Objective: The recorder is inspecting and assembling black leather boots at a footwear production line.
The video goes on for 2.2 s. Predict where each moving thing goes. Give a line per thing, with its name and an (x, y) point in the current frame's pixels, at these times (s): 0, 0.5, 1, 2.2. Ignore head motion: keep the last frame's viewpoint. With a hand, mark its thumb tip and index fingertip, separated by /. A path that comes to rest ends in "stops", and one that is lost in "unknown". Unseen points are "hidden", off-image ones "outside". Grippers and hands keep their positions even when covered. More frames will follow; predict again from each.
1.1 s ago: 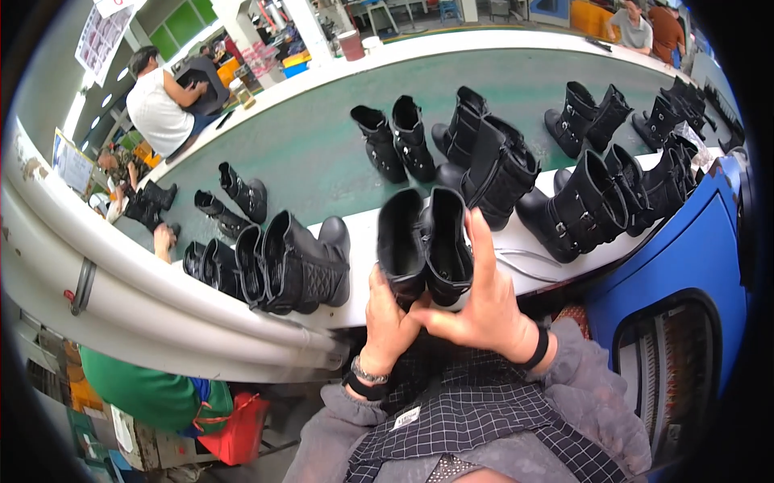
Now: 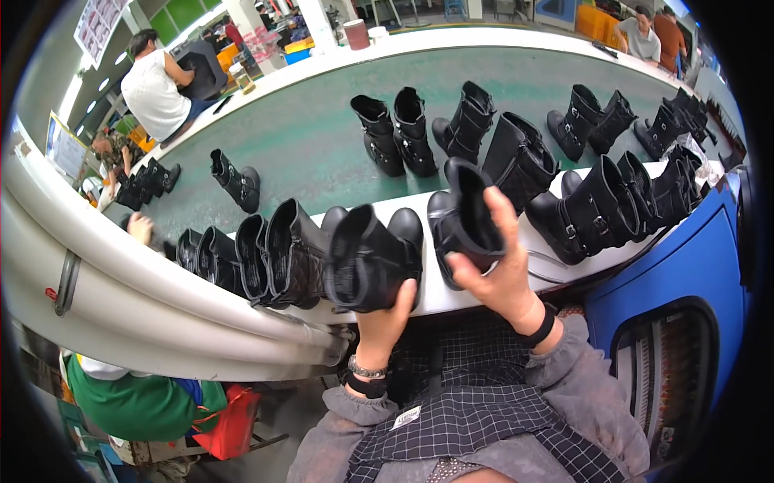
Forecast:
black leather boot: (370, 258) (376, 329) (368, 329) (417, 215)
black leather boot: (466, 225) (483, 219) (478, 219) (460, 207)
left hand: (407, 285)/(394, 266) (370, 354)/(372, 321) (357, 364)/(367, 327) (436, 283)/(407, 246)
right hand: (453, 259)/(489, 190) (478, 265)/(482, 250) (477, 267)/(485, 249) (420, 263)/(476, 192)

